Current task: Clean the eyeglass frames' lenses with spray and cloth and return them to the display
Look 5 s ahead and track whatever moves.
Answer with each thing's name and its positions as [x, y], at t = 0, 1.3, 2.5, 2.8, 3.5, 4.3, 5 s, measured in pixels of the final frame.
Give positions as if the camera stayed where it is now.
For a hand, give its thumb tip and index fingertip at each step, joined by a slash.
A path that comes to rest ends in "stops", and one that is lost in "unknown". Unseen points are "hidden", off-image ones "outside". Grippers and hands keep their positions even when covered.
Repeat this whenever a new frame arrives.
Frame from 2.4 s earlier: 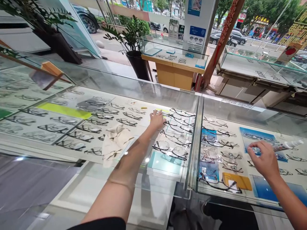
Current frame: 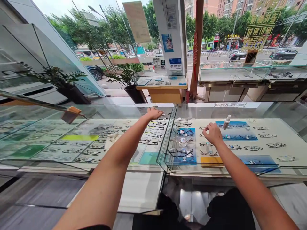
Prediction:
black-framed eyeglasses: [180, 153] [180, 153] [180, 153] [180, 153] [180, 153] [183, 136] [183, 108]
white display counter drawer: [130, 191] [124, 190] [125, 178] [124, 177] [124, 177] [124, 177] hidden
left hand: [162, 112]/[163, 113] [120, 187]/[102, 177] [127, 159]/[105, 159] [178, 151]/[179, 149] [181, 137]/[181, 139] [182, 137]/[180, 139] [184, 109]/[183, 111]

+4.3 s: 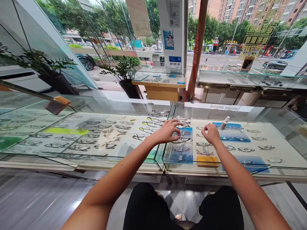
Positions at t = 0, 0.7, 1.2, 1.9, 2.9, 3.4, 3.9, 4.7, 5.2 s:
black-framed eyeglasses: [182, 134] [186, 108] [188, 111] [189, 108] [192, 111] [192, 110] [184, 106] [195, 109] [242, 106]
small spray bottle: [224, 123] [224, 123] [224, 123] [224, 123] [224, 123] [224, 123] [224, 123] [224, 123] [217, 122]
left hand: [180, 136]/[178, 137] [185, 107]/[184, 110] [187, 110]/[186, 113] [189, 114]/[188, 112] [192, 117]/[191, 115] [190, 114]/[188, 111] [186, 111]/[183, 108] [192, 121]/[185, 112] [221, 126]/[220, 117]
right hand: [203, 129]/[204, 132] [202, 129]/[204, 132] [188, 111]/[190, 116] [200, 107]/[198, 109] [195, 110]/[206, 103] [200, 113]/[203, 104] [199, 117]/[197, 109] [190, 111]/[186, 112] [240, 103]/[234, 95]

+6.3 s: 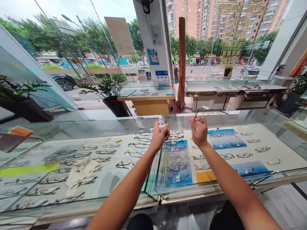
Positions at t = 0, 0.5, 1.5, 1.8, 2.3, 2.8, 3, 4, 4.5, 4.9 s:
black-framed eyeglasses: [199, 116] [188, 122] [179, 128] [176, 129] [175, 130] [175, 130] [175, 130] [183, 125] [188, 124] [190, 123]
small spray bottle: [162, 125] [161, 127] [164, 132] [166, 134] [165, 134] [162, 134] [164, 135] [172, 140] [162, 133] [115, 126]
left hand: [168, 123]/[163, 125] [168, 122]/[166, 124] [166, 123]/[169, 133] [170, 126]/[169, 136] [169, 125]/[168, 141] [164, 121]/[165, 140] [168, 125]/[166, 140] [182, 134]/[171, 143] [164, 122]/[167, 136] [125, 125]/[122, 124]
right hand: [192, 120]/[187, 121] [184, 124]/[182, 129] [177, 130]/[177, 137] [176, 134]/[175, 141] [176, 135]/[175, 143] [175, 135]/[174, 143] [175, 135]/[174, 143] [181, 126]/[178, 133] [185, 122]/[182, 128] [188, 119]/[186, 124]

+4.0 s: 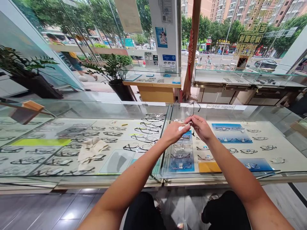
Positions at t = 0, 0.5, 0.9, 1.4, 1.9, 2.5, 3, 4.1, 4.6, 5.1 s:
black-framed eyeglasses: [193, 115] [197, 114] [199, 114] [197, 116] stops
small spray bottle: [182, 128] [174, 120] [123, 108] [114, 119] stops
beige cleaning cloth: [92, 152] [92, 152] [92, 152] [92, 152] [77, 152] [42, 153] [165, 132] [182, 132] [188, 130] [188, 128]
left hand: [190, 124]/[178, 132] [174, 109]/[175, 124] [132, 109]/[129, 108] [124, 122]/[118, 120] unknown
right hand: [191, 115]/[187, 123] [195, 112]/[191, 117] [198, 108]/[195, 114] [196, 110]/[194, 115] [196, 110]/[195, 114] [197, 109]/[196, 113] [197, 111]/[194, 116] [192, 118]/[186, 121] [194, 115]/[188, 119] [193, 113]/[187, 118]

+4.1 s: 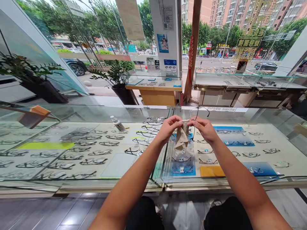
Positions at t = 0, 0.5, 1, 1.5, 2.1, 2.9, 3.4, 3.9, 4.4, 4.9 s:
beige cleaning cloth: [182, 136] [189, 134] [188, 132] [192, 134] [188, 137] [188, 138] [185, 139] [190, 137] [186, 136] [188, 133]
left hand: [185, 122]/[180, 123] [188, 124]/[183, 126] [189, 125]/[184, 126] [190, 126]/[186, 126] [191, 127]/[187, 130] [192, 127]/[185, 131] [190, 124]/[187, 126] [190, 124]/[185, 128] [191, 126]/[192, 130] [193, 129]/[192, 125]

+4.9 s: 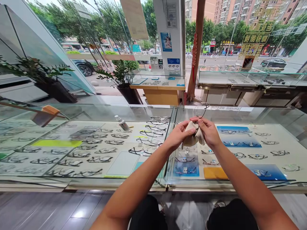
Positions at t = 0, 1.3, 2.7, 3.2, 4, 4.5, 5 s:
left hand: [198, 129]/[196, 125] [198, 129]/[200, 125] [198, 128]/[196, 123] [198, 129]/[199, 127] [194, 124]/[195, 123] [199, 130]/[200, 125] [197, 128]/[199, 123]
right hand: [198, 119]/[191, 121] [198, 119]/[190, 122] [196, 120]/[195, 124] [199, 119]/[197, 123] [194, 122]/[190, 124] [197, 119]/[193, 122] [197, 120]/[193, 122]

